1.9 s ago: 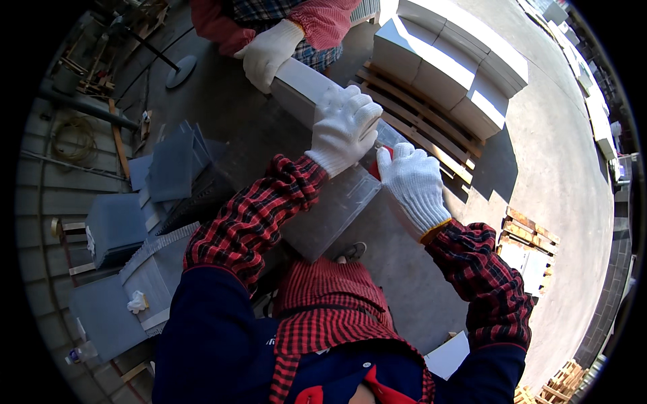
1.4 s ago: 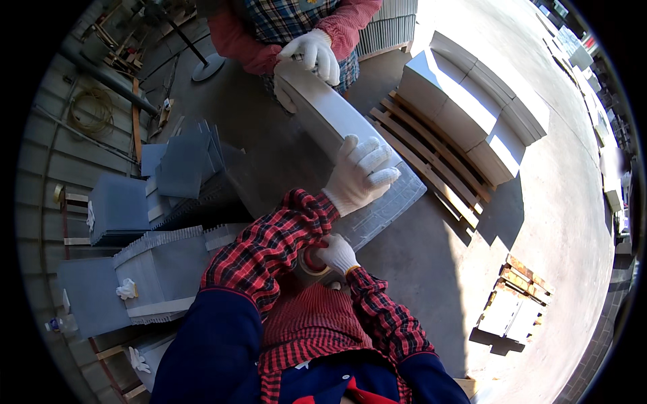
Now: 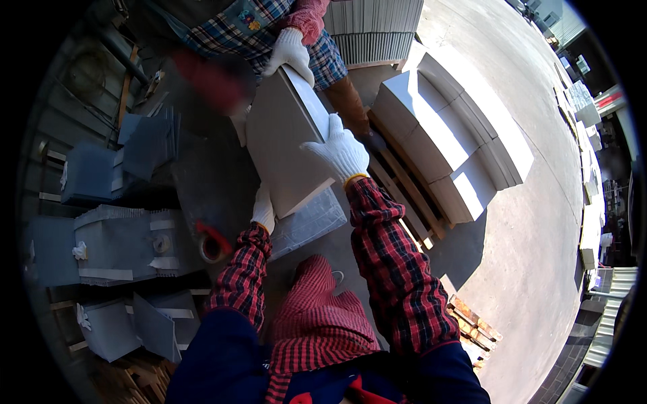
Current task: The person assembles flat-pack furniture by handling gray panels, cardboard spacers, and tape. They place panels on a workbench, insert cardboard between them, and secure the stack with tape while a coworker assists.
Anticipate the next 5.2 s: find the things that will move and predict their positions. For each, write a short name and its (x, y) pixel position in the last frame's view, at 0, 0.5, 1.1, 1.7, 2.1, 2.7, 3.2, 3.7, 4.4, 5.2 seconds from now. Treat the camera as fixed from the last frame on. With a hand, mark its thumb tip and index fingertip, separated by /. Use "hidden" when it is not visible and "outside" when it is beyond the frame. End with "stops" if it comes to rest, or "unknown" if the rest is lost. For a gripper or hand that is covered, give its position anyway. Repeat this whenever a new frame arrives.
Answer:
white cardboard box: (287, 141) (342, 137) (425, 158) (499, 190) (500, 179) (500, 186) (497, 179) (498, 184) hidden hidden
left hand: (264, 180)/(269, 184) (262, 174)/(270, 183) (329, 186)/(326, 195) (436, 218)/(436, 218) (451, 203)/(447, 203) (457, 191)/(456, 194) (466, 214)/(451, 216) (480, 271)/(466, 267) (347, 380)/(339, 378) (272, 346)/(273, 341)
right hand: (302, 147)/(333, 119) (365, 165)/(365, 152) (421, 197)/(420, 192) (496, 206)/(492, 196) (503, 193)/(501, 188) (474, 241)/(464, 228) (476, 237)/(462, 234) (488, 279)/(489, 284) (425, 252)/(418, 254) (280, 268)/(283, 266)

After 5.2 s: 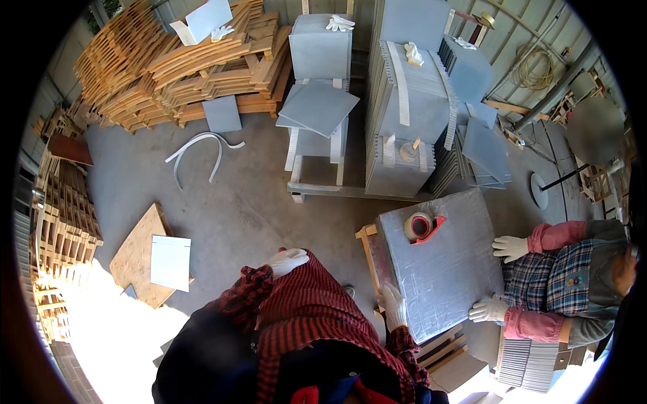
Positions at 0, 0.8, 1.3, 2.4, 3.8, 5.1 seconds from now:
gray square panel: (318, 108) (318, 108) (321, 108) (317, 109) (414, 306) (410, 287)
left hand: (305, 256)/(304, 252) (291, 122)/(281, 116) (290, 118)/(278, 115) (282, 106)/(270, 112) (385, 278)/(372, 279) (382, 166)/(371, 152)
right hand: (383, 286)/(380, 286) (343, 135)/(345, 146) (337, 125)/(340, 139) (333, 117)/(331, 126) (411, 350)/(395, 353) (416, 185)/(435, 171)

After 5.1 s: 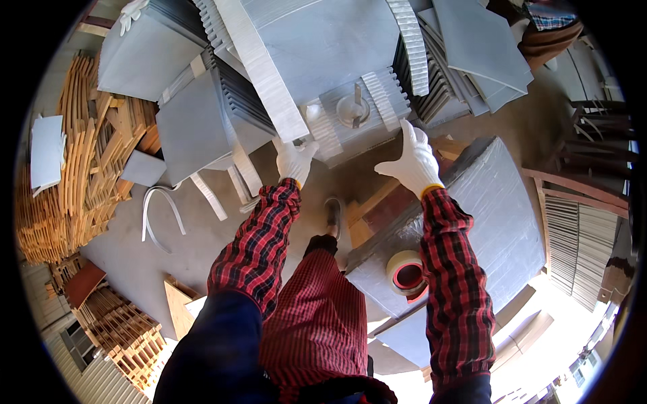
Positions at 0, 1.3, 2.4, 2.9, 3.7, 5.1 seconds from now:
gray square panel: (409, 338) (409, 338) (409, 338) (409, 338) (442, 314) (439, 336)
round tub of gray putty: (353, 111) (447, 192) (511, 281) stops
small white squeeze bottle: (312, 111) (356, 191) (476, 220) (485, 230) stops
flat metal putty knife: hidden (455, 225) (500, 288) (510, 298) (520, 297) (464, 325)
left hand: (317, 146)/(292, 130) (359, 198)/(357, 183) (465, 221)/(457, 192) (419, 305)/(416, 287) (389, 314)/(373, 301) (432, 286)/(421, 266)
right hand: (383, 166)/(407, 119) (427, 217)/(470, 172) (494, 292)/(521, 279) (509, 308)/(516, 296) (521, 310)/(524, 302) (458, 338)/(458, 327)

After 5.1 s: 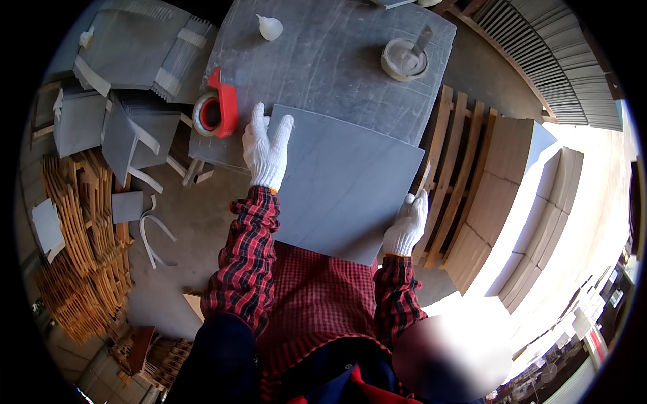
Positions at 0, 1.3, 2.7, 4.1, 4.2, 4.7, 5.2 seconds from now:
flat metal putty knife: (423, 180) (427, 80) (442, 148) (427, 148) stops
left hand: (285, 123)/(257, 109) (293, 123)/(274, 120) (294, 112)/(270, 112) (289, 112)/(256, 107) (288, 112)/(257, 108) (288, 112)/(258, 107) (279, 112)/(261, 110)
right hand: (420, 200)/(421, 189) (447, 91)/(441, 84) (463, 160)/(454, 155) (450, 158)/(443, 151) (450, 158)/(443, 151) (455, 160)/(447, 153) (454, 163)/(448, 155)

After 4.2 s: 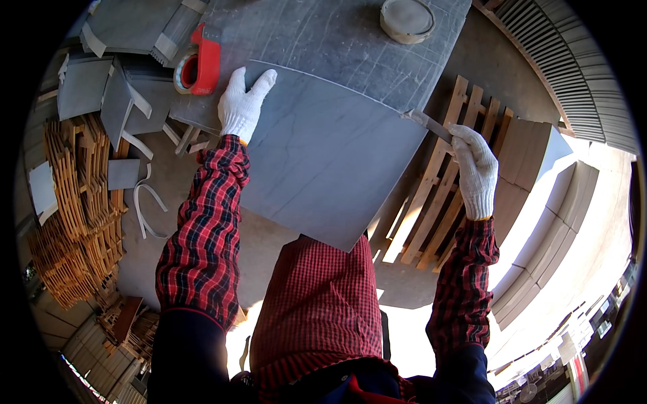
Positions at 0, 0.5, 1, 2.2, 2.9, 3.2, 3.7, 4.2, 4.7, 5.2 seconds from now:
flat metal putty knife: (431, 125) (436, 126) (435, 128) (422, 118) (420, 119) (420, 117) (411, 114) (411, 112) (405, 114) (420, 119)
right hand: (457, 140)/(450, 130) (463, 143)/(455, 133) (462, 146)/(456, 137) (451, 133)/(444, 123) (449, 135)/(443, 124) (449, 133)/(442, 122) (437, 128)/(433, 116) (437, 128)/(433, 115) (435, 126)/(428, 113) (451, 129)/(442, 119)

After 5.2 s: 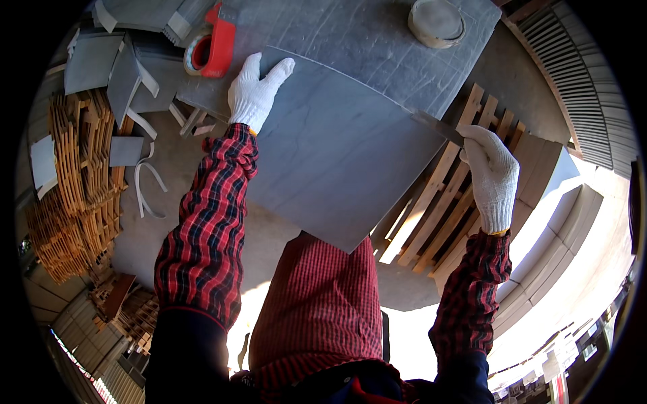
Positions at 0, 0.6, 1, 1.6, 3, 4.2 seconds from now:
flat metal putty knife: (441, 127) (440, 128) (439, 130) (478, 86) (436, 122) (424, 113)
right hand: (471, 141)/(464, 131) (471, 142)/(465, 131) (471, 144)/(464, 134) (504, 109)/(498, 98) (465, 136)/(457, 127) (454, 128)/(449, 116)

